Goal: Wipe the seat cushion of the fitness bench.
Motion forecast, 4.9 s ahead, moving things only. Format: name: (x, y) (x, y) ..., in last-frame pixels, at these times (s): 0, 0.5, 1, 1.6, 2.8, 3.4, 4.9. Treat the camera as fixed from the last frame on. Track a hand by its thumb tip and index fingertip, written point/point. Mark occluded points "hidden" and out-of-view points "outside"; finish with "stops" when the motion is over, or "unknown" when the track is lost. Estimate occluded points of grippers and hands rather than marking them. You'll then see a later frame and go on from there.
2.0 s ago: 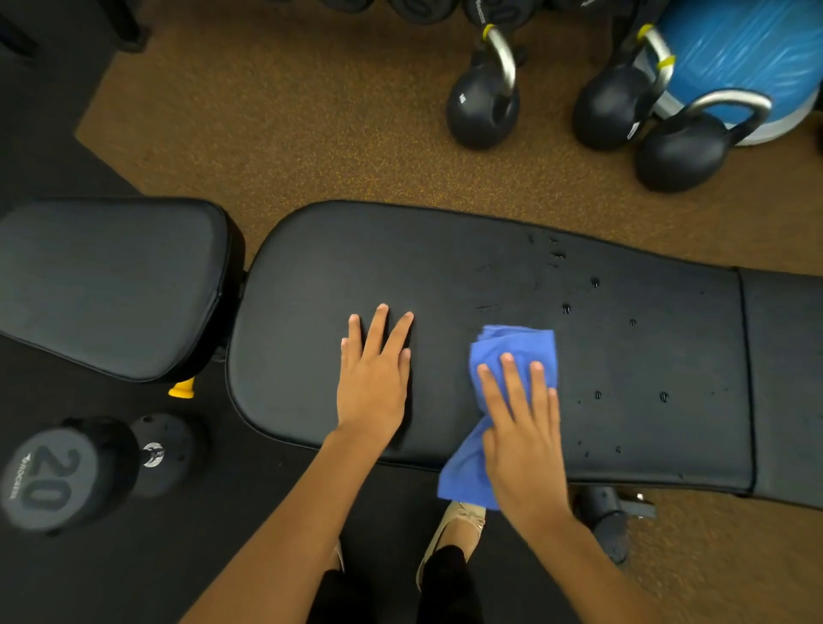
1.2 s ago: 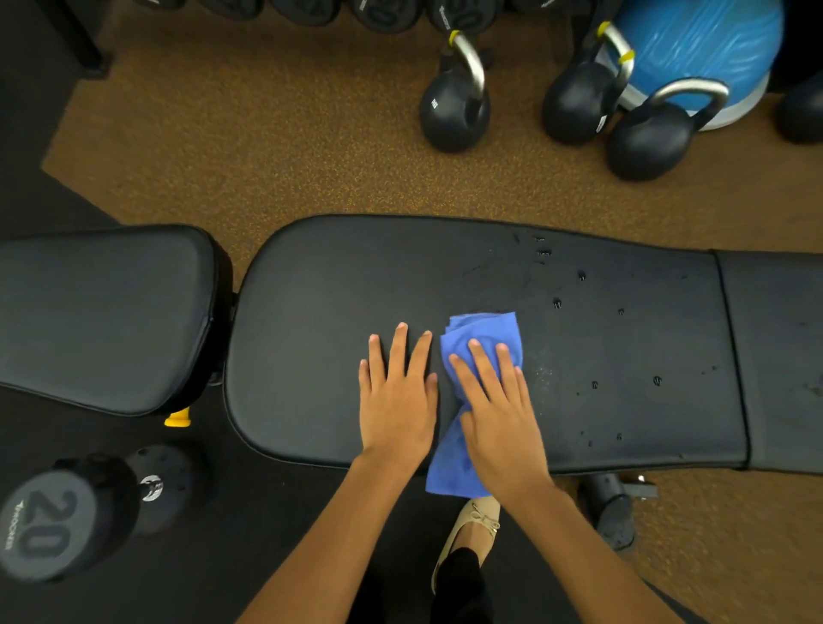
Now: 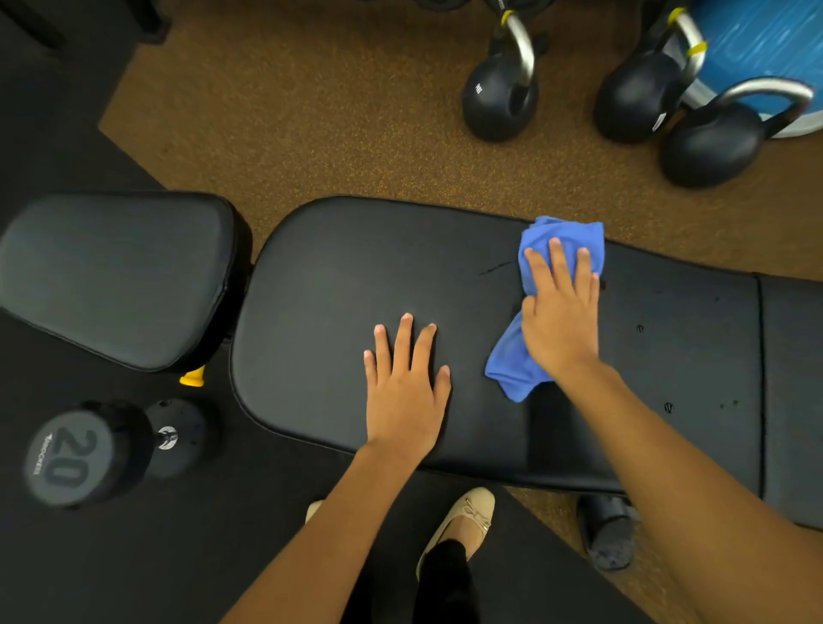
blue cleaning cloth: (550, 302) (501, 284) (470, 279) (478, 354) (561, 411) (566, 404) (503, 304)
left hand: (444, 359)/(428, 316) (444, 362)/(428, 320) (439, 364)/(426, 334) (441, 365)/(426, 331) (461, 371)/(454, 332) (474, 377)/(468, 339) (465, 370)/(463, 333)
right hand: (531, 293)/(534, 248) (477, 265)/(478, 222) (463, 270)/(454, 225) (492, 366)/(463, 311) (570, 420)/(556, 359) (568, 407)/(561, 346) (482, 288)/(483, 255)

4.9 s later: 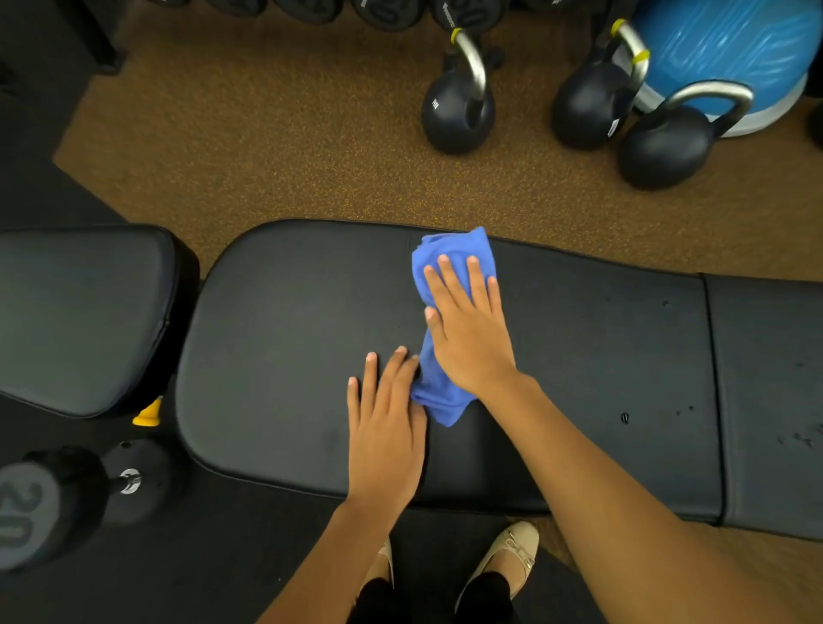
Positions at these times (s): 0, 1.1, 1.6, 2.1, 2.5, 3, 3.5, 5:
blue cleaning cloth: (453, 322) (422, 315) (430, 313) (447, 375) (447, 431) (384, 446) (460, 411) (582, 344)
left hand: (415, 394)/(413, 354) (452, 294)/(419, 260) (461, 294)/(432, 258) (475, 353)/(446, 310) (472, 422)/(447, 372) (407, 431)/(367, 388) (482, 384)/(450, 347) (623, 324)/(592, 283)
right hand: (429, 307)/(430, 272) (555, 345)/(581, 303) (581, 361)/(602, 310) (598, 373)/(612, 322) (604, 374)/(615, 319) (605, 376)/(614, 318) (595, 376)/(610, 323) (726, 409)/(722, 358)

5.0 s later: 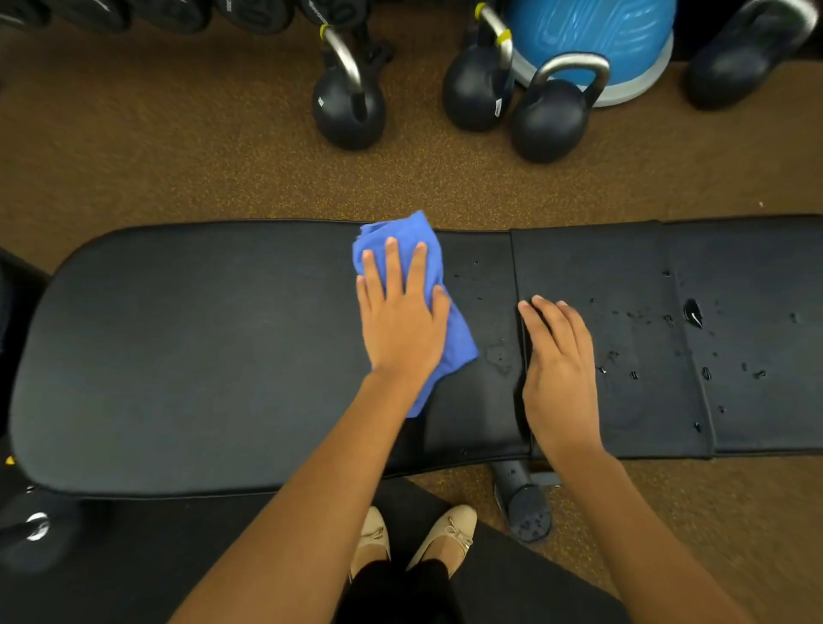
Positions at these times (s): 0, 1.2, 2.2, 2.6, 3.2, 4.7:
blue cleaning cloth: (410, 311) (448, 355) (458, 400) (502, 381) (494, 406) (482, 311)
left hand: (437, 287)/(416, 253) (469, 341)/(468, 294) (484, 394)/(472, 345) (527, 367)/(508, 321) (517, 396)/(498, 350) (505, 276)/(478, 246)
right hand: (541, 352)/(530, 305) (541, 345)/(537, 305) (542, 347)/(536, 306) (558, 351)/(565, 310) (573, 358)/(579, 310) (578, 367)/(595, 310)

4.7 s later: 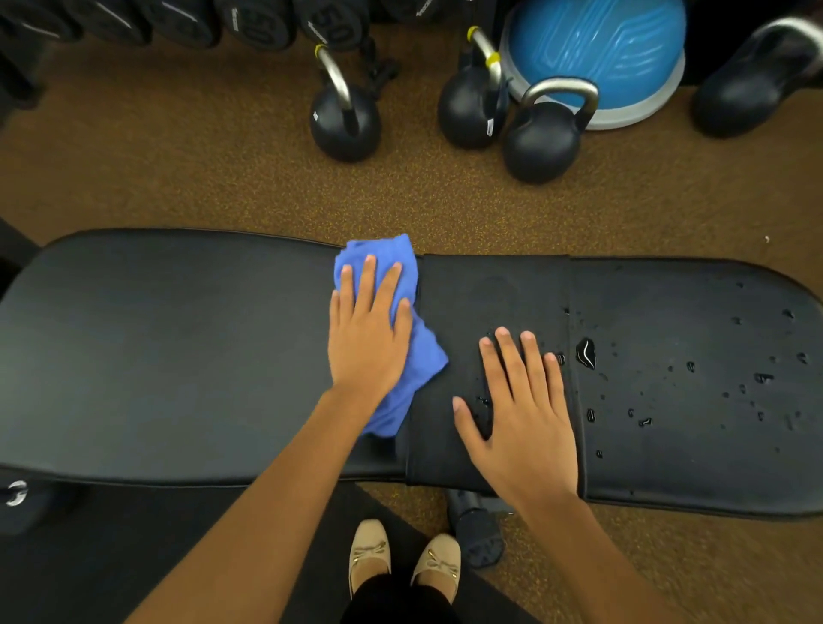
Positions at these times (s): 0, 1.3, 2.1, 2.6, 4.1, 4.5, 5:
blue cleaning cloth: (386, 332) (379, 401) (466, 409) (472, 400) (492, 325) (525, 365) (532, 340)
left hand: (404, 300)/(392, 269) (396, 379)/(393, 340) (480, 371)/(479, 329) (413, 354)/(406, 317) (412, 358)/(413, 318) stops
right hand: (462, 397)/(491, 341) (475, 388)/(491, 340) (510, 379)/(510, 340) (462, 380)/(473, 334) (481, 296)/(480, 262) (524, 338)/(518, 300) (529, 314)/(524, 280)

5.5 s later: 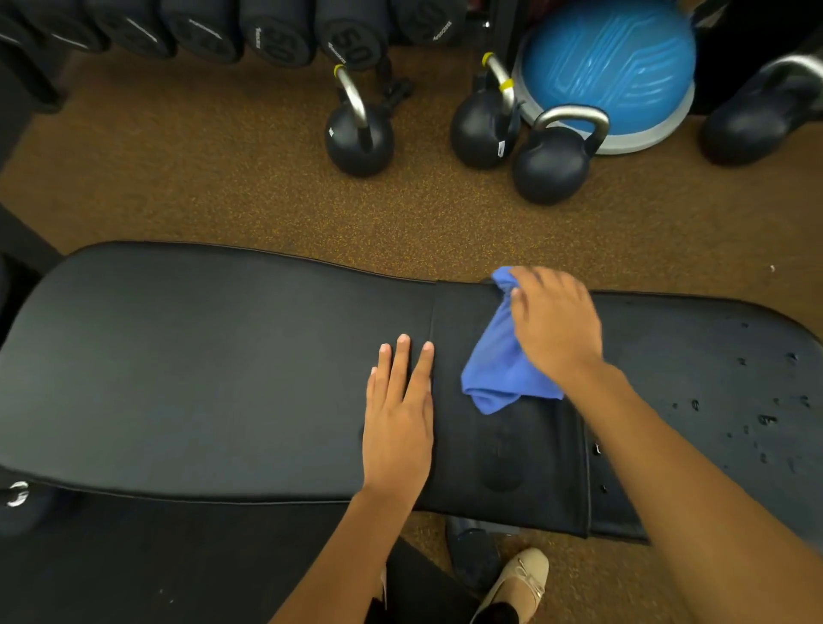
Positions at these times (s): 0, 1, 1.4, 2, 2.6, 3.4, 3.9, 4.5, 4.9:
blue cleaning cloth: (514, 345) (482, 429) (498, 432) (476, 459) (483, 477) (531, 506) (539, 478) (553, 420) (493, 426)
left hand: (422, 384)/(423, 346) (419, 386)/(421, 345) (423, 380)/(423, 342) (436, 421)/(442, 372) (437, 417)/(441, 375) (439, 420)/(441, 373) (439, 417)/(439, 377) stops
right hand: (519, 288)/(519, 276) (492, 424)/(469, 369) (497, 432)/(490, 369) (474, 480)/(467, 416) (473, 511)/(479, 447) (522, 551)/(532, 478) (511, 492)/(519, 432) (564, 397)/(553, 347) (473, 411)/(461, 351)

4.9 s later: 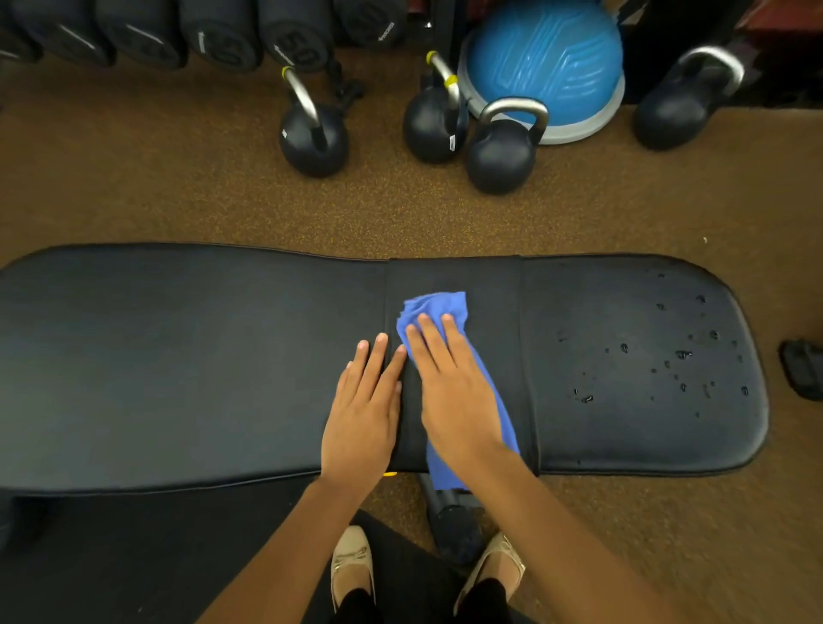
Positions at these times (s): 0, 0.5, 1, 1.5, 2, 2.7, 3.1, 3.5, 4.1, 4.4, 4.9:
blue cleaning cloth: (450, 386) (458, 415) (507, 379) (506, 364) (469, 393) (422, 416) (423, 415) (397, 428) (457, 451) (497, 463) (506, 459)
left hand: (396, 378)/(396, 347) (393, 384)/(394, 346) (458, 397)/(447, 358) (459, 395)/(449, 358) (443, 378)/(425, 332) (432, 424)/(419, 375) (449, 410)/(416, 366) (422, 414)/(379, 387) (472, 416)/(406, 420) (516, 428)/(444, 454) (506, 429)/(444, 459)
right hand: (431, 375)/(416, 320) (450, 422)/(431, 360) (509, 363)/(493, 311) (507, 349)/(487, 296) (450, 361)/(438, 324) (549, 367)/(549, 323) (549, 368)/(552, 323) (549, 367)/(551, 323) (551, 369)/(551, 325) (547, 374)/(547, 329) (591, 389)/(564, 333)

